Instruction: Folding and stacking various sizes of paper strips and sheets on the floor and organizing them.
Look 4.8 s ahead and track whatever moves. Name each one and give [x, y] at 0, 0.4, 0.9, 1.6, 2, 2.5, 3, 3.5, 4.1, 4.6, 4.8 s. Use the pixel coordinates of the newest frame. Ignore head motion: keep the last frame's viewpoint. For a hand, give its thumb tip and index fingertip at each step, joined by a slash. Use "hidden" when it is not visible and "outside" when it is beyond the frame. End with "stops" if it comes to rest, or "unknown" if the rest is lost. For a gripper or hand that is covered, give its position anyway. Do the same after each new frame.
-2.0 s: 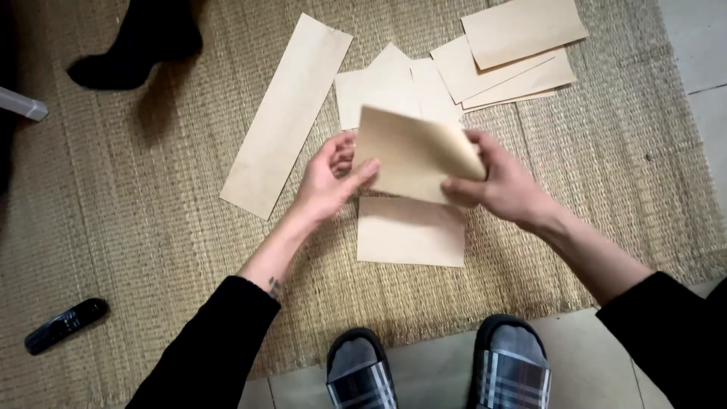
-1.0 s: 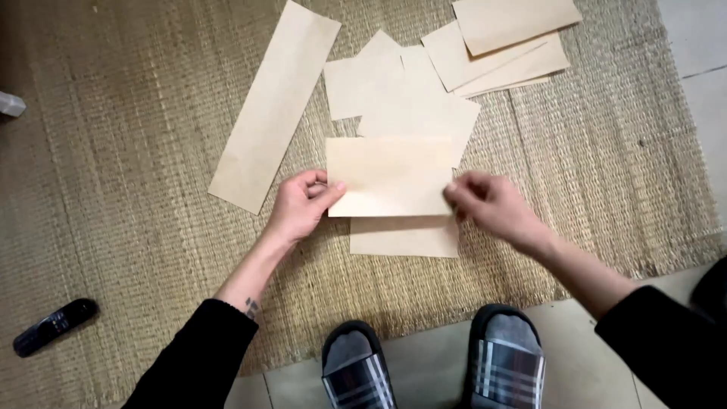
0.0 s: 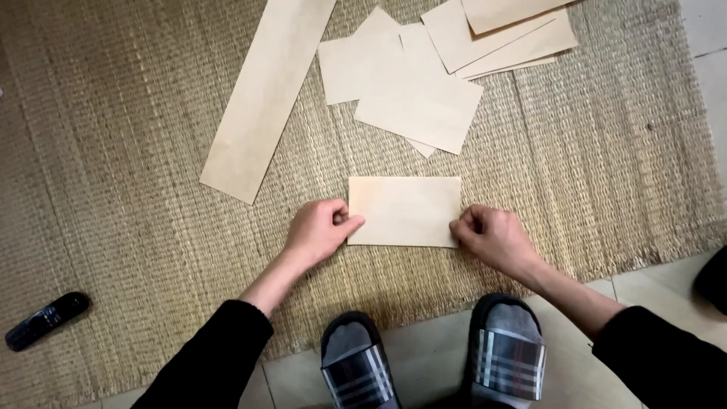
small brown paper sheet: [419, 103] [419, 103] [419, 103] [427, 104] [414, 188] [416, 219] [417, 219] [418, 218] [411, 242] stops
small brown paper sheet: [519, 6] [519, 6] [519, 6] [519, 6] [519, 6] [519, 6] [519, 6] [519, 6] [519, 6] [554, 44] [523, 88]
left hand: [358, 224]/[344, 227] [362, 224]/[346, 229] [352, 222]/[340, 232] [341, 174]/[328, 156] [358, 176]/[349, 181] [364, 218]/[349, 224] [367, 218]/[351, 225] [368, 217]/[351, 214] [352, 220]/[349, 224] [354, 219]/[350, 227] [353, 212]/[352, 215]
right hand: [453, 230]/[462, 237] [453, 234]/[467, 241] [464, 137]/[492, 100] [467, 120]/[479, 104] [466, 184]/[469, 184] [463, 217]/[477, 231] [463, 216]/[475, 230] [463, 216]/[483, 230] [509, 76]/[526, 37] [513, 86]/[529, 80] [526, 104]/[524, 101]

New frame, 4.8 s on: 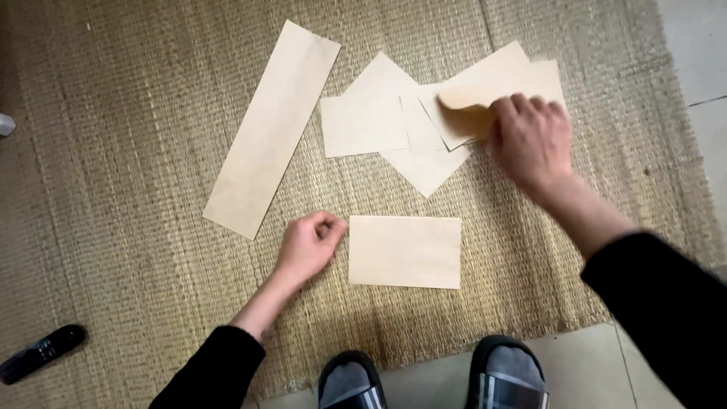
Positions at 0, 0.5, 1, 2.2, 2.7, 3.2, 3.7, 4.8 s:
small brown paper sheet: [494, 100] [395, 234] [396, 256] [395, 244] [390, 257] [390, 257] [390, 257] hidden
small brown paper sheet: [489, 70] [489, 70] [489, 70] [489, 70] [452, 115] [388, 182] [390, 221] [401, 241]
left hand: [343, 227]/[342, 230] [360, 198]/[360, 192] [353, 240]/[337, 245] [342, 213]/[327, 218] [320, 213]/[318, 222] [374, 187]/[356, 144] [345, 216]/[341, 220] [358, 244]/[340, 251]
right hand: [504, 120]/[503, 117] [429, 217]/[432, 205] [454, 243]/[465, 255] [445, 217]/[463, 239] [451, 132]/[450, 118] [437, 148]/[435, 144] [460, 221]/[460, 227] [453, 247]/[467, 261]

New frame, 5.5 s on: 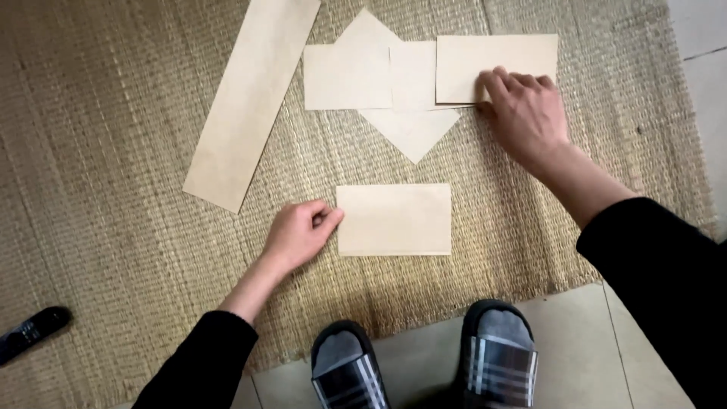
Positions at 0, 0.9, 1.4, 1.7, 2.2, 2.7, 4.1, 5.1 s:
small brown paper sheet: [496, 69] [406, 181] [401, 214] [403, 208] [404, 205] [402, 226] [402, 226] hidden
small brown paper sheet: hidden [471, 79] [471, 79] [471, 79] [471, 79] [471, 79] [394, 188] [407, 208]
left hand: [339, 214]/[330, 231] [379, 174]/[377, 172] [348, 211]/[339, 220] [352, 207]/[340, 214] [356, 207]/[340, 215] [347, 210]/[337, 220] [339, 196]/[335, 202] [356, 214]/[339, 219]
right hand: [482, 98]/[487, 88] [433, 160]/[436, 149] [455, 215]/[462, 231] [455, 217]/[464, 230] [452, 211]/[467, 223] [478, 134]/[479, 99] [454, 186]/[453, 192] [451, 214]/[462, 223]

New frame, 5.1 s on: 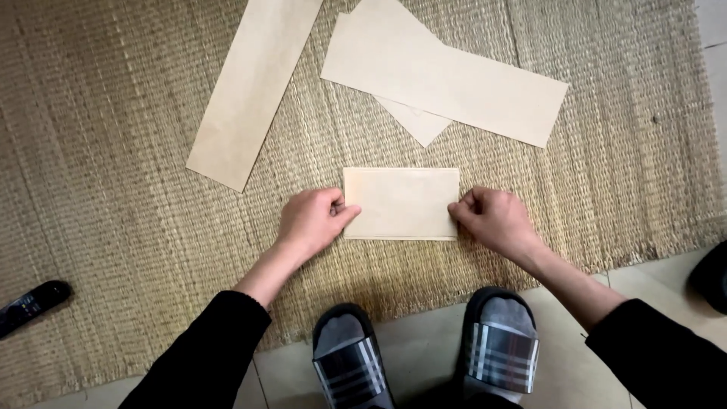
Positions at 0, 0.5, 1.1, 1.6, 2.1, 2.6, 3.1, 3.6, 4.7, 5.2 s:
long brown paper strip: [444, 81] [444, 81] [433, 93] [356, 119] [263, 57] [274, 61] [275, 40] stops
small brown paper sheet: [392, 33] [392, 33] [392, 33] [392, 33] [392, 33] [417, 44] [433, 50] [403, 156] [408, 190] [406, 191]
left hand: [354, 212]/[337, 218] [343, 198]/[331, 209] [340, 199]/[338, 202] [253, 87]/[270, 103] [211, 148]/[211, 147] [233, 168]/[245, 196] [297, 145]/[300, 143] [350, 162]/[337, 167] [356, 201]/[342, 209] [355, 199]/[338, 208]
right hand: [450, 211]/[461, 221] [487, 161]/[496, 151] [492, 137]/[493, 117] [480, 127]/[465, 116] [466, 111]/[467, 67] [450, 115]/[444, 70] [461, 93]/[466, 90] [465, 149]/[452, 166] [459, 192]/[467, 203] [456, 193]/[469, 205]

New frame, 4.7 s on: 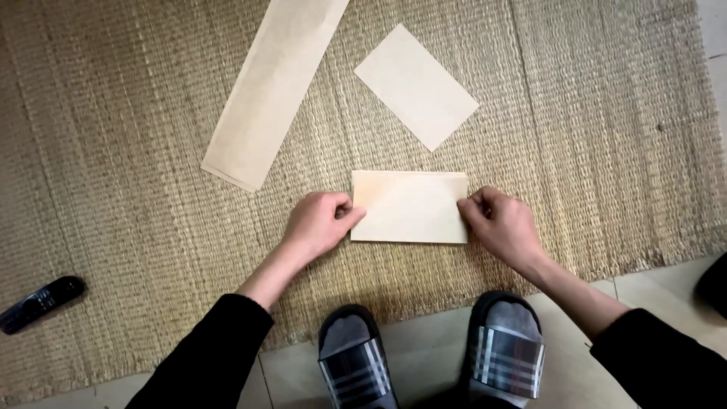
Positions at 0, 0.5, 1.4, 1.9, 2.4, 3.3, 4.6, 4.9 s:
small brown paper sheet: [417, 86] [417, 86] [411, 94] [377, 166] [395, 203] [404, 200] [413, 208] [368, 126]
left hand: [359, 215]/[345, 223] [358, 213]/[341, 222] [338, 207]/[338, 211] [344, 159]/[341, 163] [348, 207]/[337, 218] [358, 205]/[338, 215] [365, 204]/[373, 183] [336, 135]/[332, 131]
right hand: [462, 206]/[471, 216] [459, 206]/[473, 218] [459, 138]/[467, 124] [436, 183]/[438, 138] [451, 201]/[459, 211] [453, 200]/[466, 209] [460, 194]/[467, 186] [446, 164]/[456, 138]

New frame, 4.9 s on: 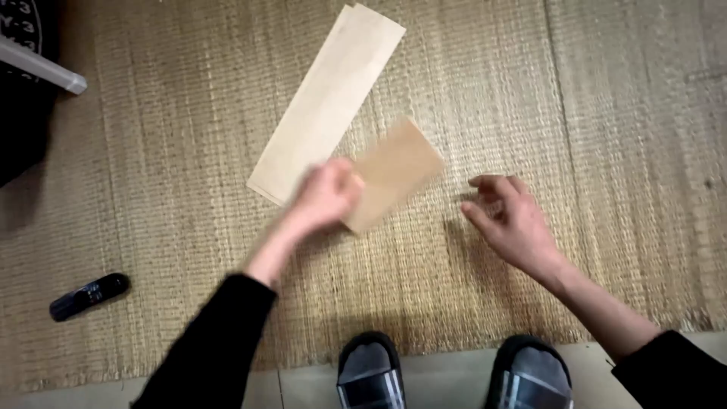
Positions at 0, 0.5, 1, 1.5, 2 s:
long brown paper strip: [321, 105] [321, 105] [342, 111] [429, 121] [433, 86]
long brown paper strip: [327, 106] [327, 106] [347, 104] [439, 120] [446, 86]
small brown paper sheet: [390, 176] [328, 148] [344, 156] [418, 166] [421, 168]
left hand: [359, 185]/[355, 181] [302, 142]/[277, 121] [320, 153]/[313, 129] [388, 185]/[390, 157] [398, 175]/[403, 140]
right hand: [463, 210]/[471, 185] [451, 244]/[459, 196] [449, 237]/[458, 193] [452, 166]/[447, 136] [454, 177]/[448, 133]

